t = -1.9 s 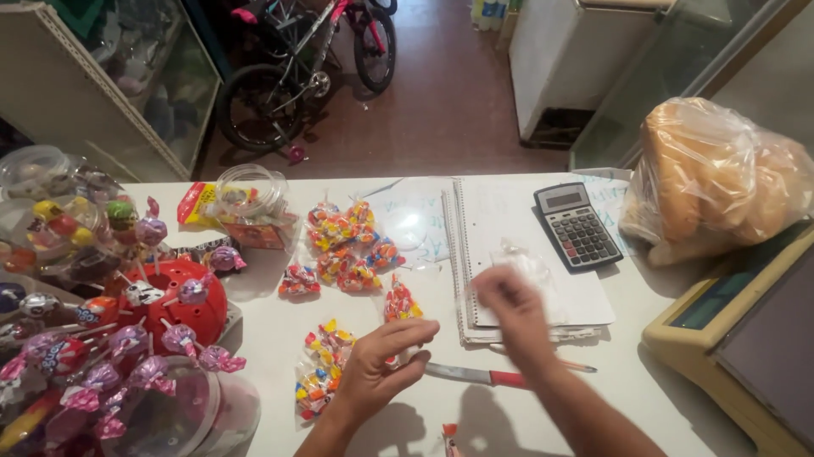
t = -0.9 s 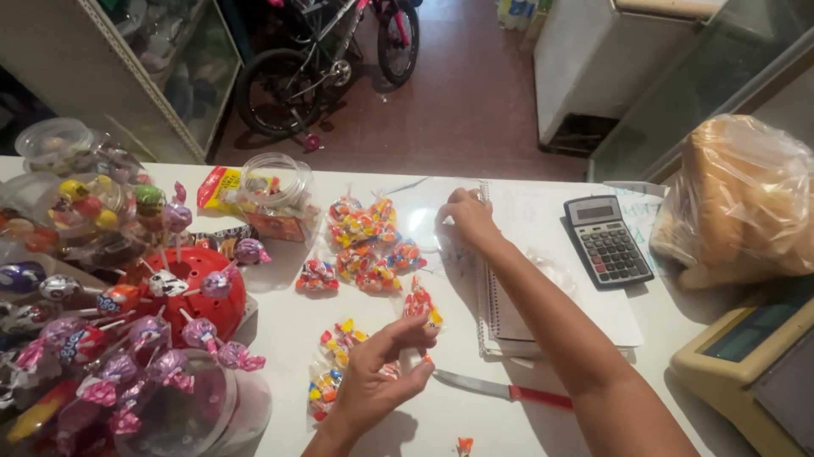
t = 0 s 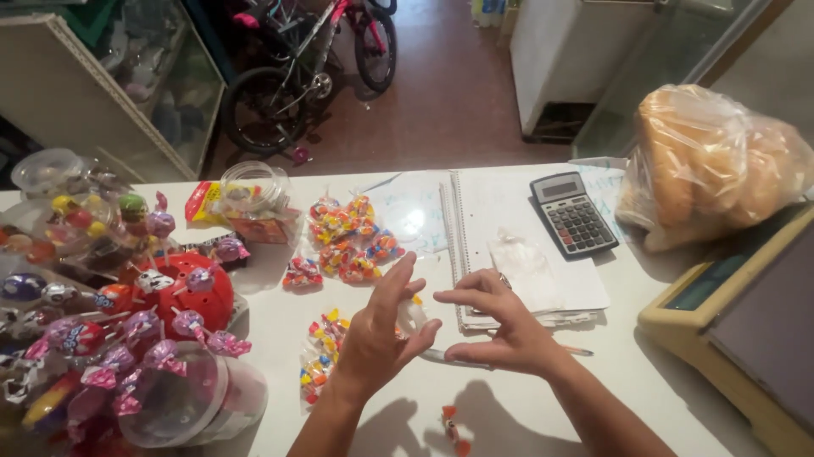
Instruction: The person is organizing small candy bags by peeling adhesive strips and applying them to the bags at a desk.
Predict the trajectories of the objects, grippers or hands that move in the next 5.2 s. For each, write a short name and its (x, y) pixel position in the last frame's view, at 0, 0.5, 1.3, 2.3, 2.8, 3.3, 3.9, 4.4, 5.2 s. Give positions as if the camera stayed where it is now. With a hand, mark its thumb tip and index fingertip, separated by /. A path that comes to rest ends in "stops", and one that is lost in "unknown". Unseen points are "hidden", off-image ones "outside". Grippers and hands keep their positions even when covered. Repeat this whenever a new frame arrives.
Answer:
roll of clear adhesive tape: (411, 319) (421, 326) (437, 345) (439, 327) (445, 341) (467, 347) (444, 347) (412, 324) (416, 323)
knife with red handle: (481, 363) (481, 363) (481, 363) (481, 363) (481, 363) (481, 363) (481, 363) (478, 360) (480, 309)
left hand: (439, 323)/(409, 270) (440, 323)/(431, 279) (443, 322)/(437, 273) (441, 322)/(438, 315) (435, 336)/(457, 335) (457, 352)/(472, 328) (461, 360)/(474, 317) (425, 322)/(422, 271) (431, 341)/(426, 275)
right hand: (447, 358)/(437, 298) (440, 339)/(434, 317) (440, 327)/(436, 323) (475, 297)/(470, 296) (474, 299)/(468, 298) (473, 300)/(470, 305) (468, 306)/(460, 302) (471, 372)/(468, 349) (489, 324)/(484, 311)

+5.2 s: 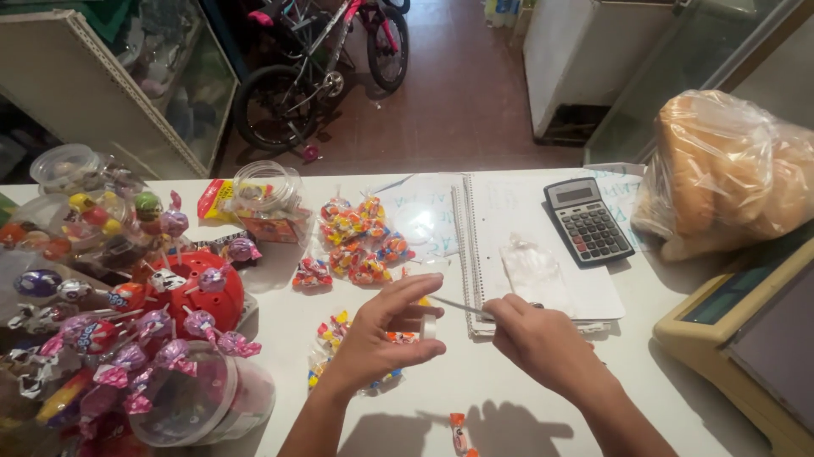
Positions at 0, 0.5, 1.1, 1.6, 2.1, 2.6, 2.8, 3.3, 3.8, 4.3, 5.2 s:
roll of clear adhesive tape: (427, 330) (432, 334) (429, 338) (423, 322) (418, 307) (425, 329) (428, 335) (423, 349) (390, 326) (383, 316) (444, 330)
knife with red handle: (491, 316) (484, 327) (488, 329) (487, 347) (485, 362) stops
left hand: (442, 349)/(439, 281) (446, 351)/(450, 291) (440, 329)/(449, 317) (414, 303)/(422, 294) (428, 323)/(431, 284) (443, 343)/(448, 295) (446, 346)/(454, 299) (440, 359)/(453, 342) (407, 336)/(418, 314) (400, 327)/(408, 290) (463, 364)/(444, 263)
right hand: (500, 332)/(495, 318) (468, 326)/(473, 323) (481, 330)/(477, 331) (659, 308)/(651, 296) (478, 362)/(474, 346) (447, 302)/(441, 277) (454, 292)/(446, 287) (454, 213)/(455, 216) (423, 202)/(424, 200) (426, 195)/(433, 175) (459, 346)/(448, 308)

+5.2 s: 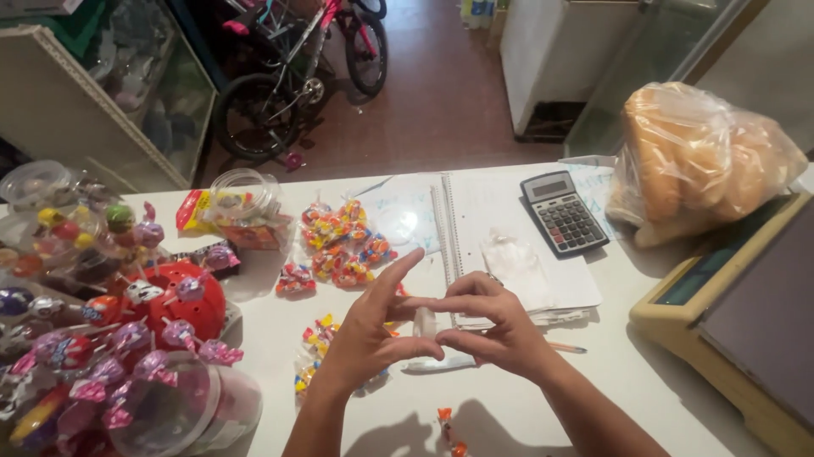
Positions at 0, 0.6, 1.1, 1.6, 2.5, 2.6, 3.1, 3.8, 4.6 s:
roll of clear adhesive tape: (425, 325) (429, 323) (427, 313) (438, 317) (441, 336) (440, 337) (406, 311) (406, 312) (417, 313)
knife with red handle: (472, 362) (472, 362) (472, 362) (472, 362) (472, 362) (472, 362) (468, 361) (486, 303) (477, 311)
left hand: (444, 356)/(421, 259) (449, 348)/(436, 265) (444, 328)/(426, 300) (449, 326)/(442, 311) (457, 352)/(466, 301) (456, 355)/(464, 300) (422, 340)/(415, 263) (423, 340)/(416, 265) (432, 330)/(431, 294)
right hand: (440, 339)/(428, 303) (442, 308)/(438, 302) (459, 288)/(454, 291) (469, 279)/(466, 286) (466, 281)/(461, 285) (464, 283)/(457, 283) (484, 375)/(481, 365) (486, 313)/(481, 299) (456, 311)/(449, 306)

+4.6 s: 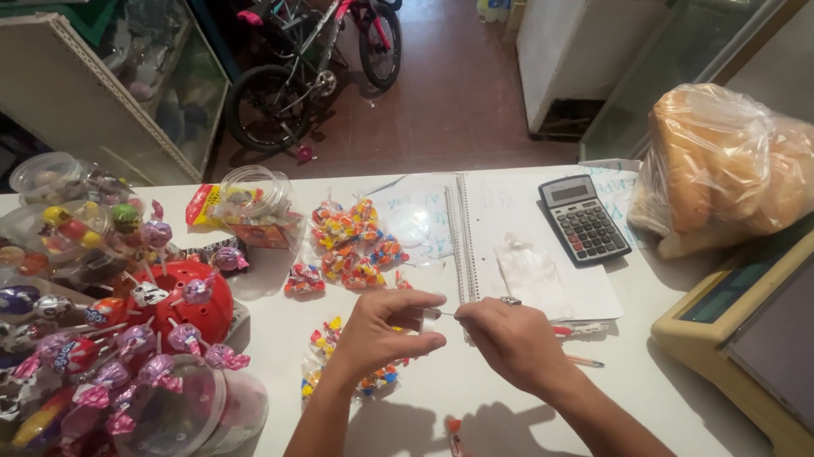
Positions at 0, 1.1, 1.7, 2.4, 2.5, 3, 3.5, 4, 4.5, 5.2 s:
roll of clear adhesive tape: (429, 324) (409, 324) (417, 341) (415, 346) (415, 344) (363, 311) (334, 303) (335, 304) (334, 304) (363, 304)
knife with red handle: (492, 322) (520, 336) (486, 385) stops
left hand: (444, 342)/(444, 304) (425, 345)/(410, 263) (432, 369)/(435, 288) (432, 370)/(417, 329) (431, 368)/(416, 327) (385, 328)/(363, 291) (357, 319)/(332, 282) (357, 319)/(333, 282) (354, 321)/(332, 285) (388, 339)/(354, 252)
right hand: (469, 321)/(462, 316) (480, 341)/(485, 343) (454, 318)/(448, 276) (432, 284)/(431, 278) (430, 274)/(432, 275) (404, 206)/(405, 204) (398, 205)/(400, 204) (406, 207)/(405, 200) (412, 213)/(415, 184) (407, 254)/(407, 193)

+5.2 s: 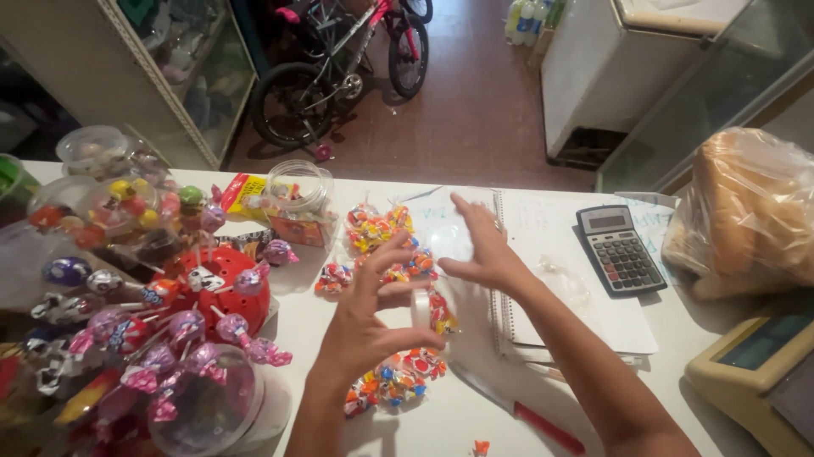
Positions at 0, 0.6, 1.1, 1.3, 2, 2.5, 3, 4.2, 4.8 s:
roll of clear adhesive tape: (420, 311) (468, 333) (468, 333) (472, 331) (477, 321) (482, 338) (489, 340) (482, 347) (466, 325)
knife with red handle: (515, 408) (515, 408) (515, 408) (515, 408) (515, 408) (515, 408) (515, 408) (515, 408) (508, 391)
left hand: (442, 350)/(416, 257) (487, 350)/(474, 292) (489, 361)/(469, 281) (498, 363)/(476, 282) (491, 342)/(468, 339) (500, 349)/(501, 322) (504, 357)/(508, 308) (502, 366)/(509, 308) (480, 343)/(484, 282)
right hand: (446, 264)/(451, 204) (480, 351)/(475, 305) (485, 331)/(484, 324) (490, 325)/(491, 322) (525, 314)/(518, 313) (520, 296)/(513, 302) (536, 288)/(528, 292) (545, 291)/(538, 267) (529, 397)/(523, 396)

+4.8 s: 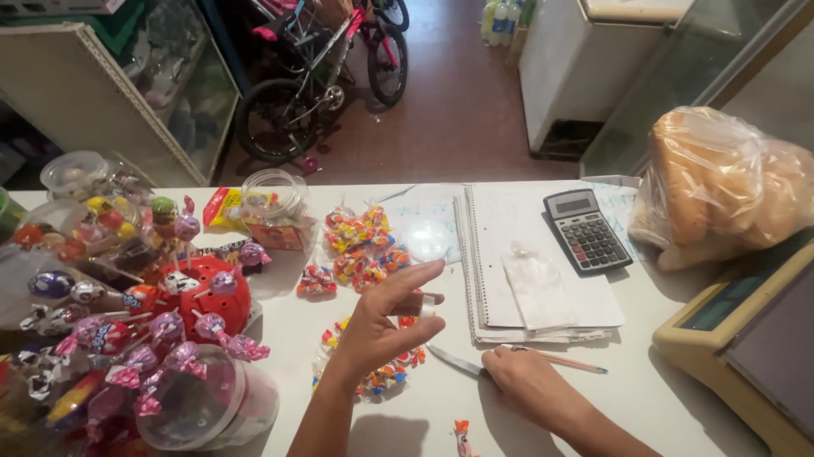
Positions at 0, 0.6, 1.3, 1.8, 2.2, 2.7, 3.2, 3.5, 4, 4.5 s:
roll of clear adhesive tape: (426, 307) (428, 314) hidden hidden (425, 297) (441, 331) (455, 356) (411, 322) (342, 298) (340, 296)
knife with red handle: (487, 374) (497, 315) (503, 323) (689, 339) (513, 370) (506, 380) stops
left hand: (440, 323)/(441, 266) (445, 335)/(443, 274) (443, 306)/(455, 300) (415, 292)/(421, 286) (436, 308)/(443, 281) (463, 344)/(475, 304) (473, 365)/(492, 336) (430, 339)/(434, 284) (363, 309)/(351, 251) (365, 306)/(350, 246)
right hand: (509, 379)/(503, 379) (494, 324)/(482, 311) (490, 324)/(485, 318) (704, 318)/(702, 312) (497, 374)/(508, 383) (480, 332)/(470, 298) (505, 297)/(503, 299) (513, 262)/(510, 259) (419, 218)/(421, 222) (410, 227)/(412, 221)

